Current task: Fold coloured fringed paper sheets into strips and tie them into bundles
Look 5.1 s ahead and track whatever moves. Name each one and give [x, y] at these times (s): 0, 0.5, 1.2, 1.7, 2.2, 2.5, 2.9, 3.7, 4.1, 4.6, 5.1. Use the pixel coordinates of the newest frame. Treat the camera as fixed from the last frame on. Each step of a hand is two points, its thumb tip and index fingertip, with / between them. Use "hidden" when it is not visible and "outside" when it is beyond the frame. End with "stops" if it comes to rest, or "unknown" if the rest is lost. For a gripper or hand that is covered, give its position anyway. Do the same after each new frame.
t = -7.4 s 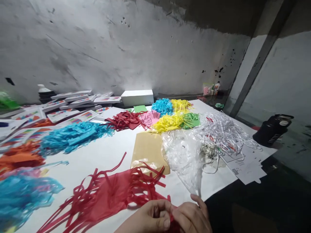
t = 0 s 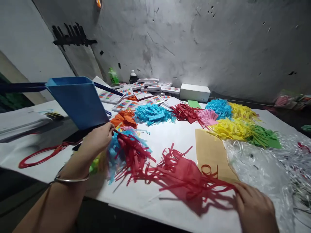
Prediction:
red fringed paper sheet: [185, 178] [201, 177] [199, 197] [194, 200] [186, 203] [186, 207] [189, 206] [184, 200] [180, 196] [181, 207] [185, 203]
left hand: [114, 128]/[115, 132] [169, 163]/[173, 157] [178, 191]/[182, 196] [171, 194]/[176, 201] [176, 216]/[185, 210] [172, 217]/[181, 215] [182, 216]/[189, 213] [171, 190]/[170, 197] [168, 182]/[169, 186] [175, 206]/[177, 213] [174, 194]/[177, 199]
right hand: [236, 192]/[231, 185] [220, 196]/[214, 180] [247, 213]/[246, 199] [228, 222]/[221, 197] [193, 227]/[183, 218] [230, 227]/[220, 209] outside/[191, 218] [198, 198]/[198, 193] [187, 215]/[183, 208] [193, 220]/[187, 215] [199, 209]/[191, 203]

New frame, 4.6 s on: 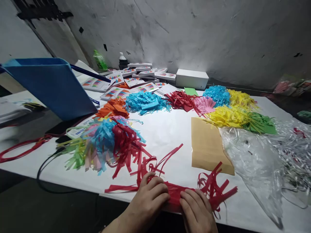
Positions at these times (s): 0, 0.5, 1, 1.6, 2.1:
red fringed paper sheet: [174, 195] [178, 191] [179, 207] [179, 212] [179, 210]
left hand: [167, 194]/[170, 200] [167, 182]/[170, 187] [168, 200]/[169, 210] [172, 208]/[171, 213] [170, 202]/[173, 207]
right hand: [186, 205]/[180, 201] [192, 195]/[185, 190] [193, 209]/[189, 213] [191, 215]/[187, 214] [193, 214]/[186, 212]

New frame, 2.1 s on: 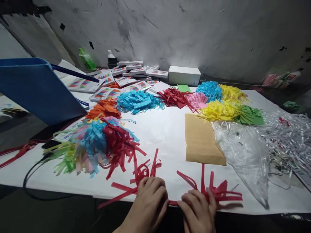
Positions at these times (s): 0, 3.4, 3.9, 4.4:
red fringed paper sheet: [173, 203] [246, 229] [201, 208] hidden
left hand: [165, 196]/[167, 201] [244, 202]/[231, 198] [193, 203]/[202, 210] [188, 212]/[195, 212]

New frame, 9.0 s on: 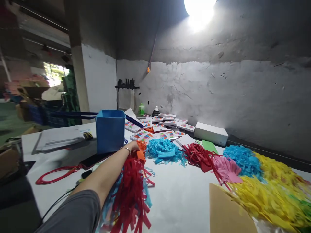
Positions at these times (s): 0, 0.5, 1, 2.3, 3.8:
stack of orange fringed paper: [141, 151] [158, 133] outside outside outside
left hand: [147, 140]/[146, 138] [160, 121]/[161, 119] [188, 216]/[187, 204] outside outside

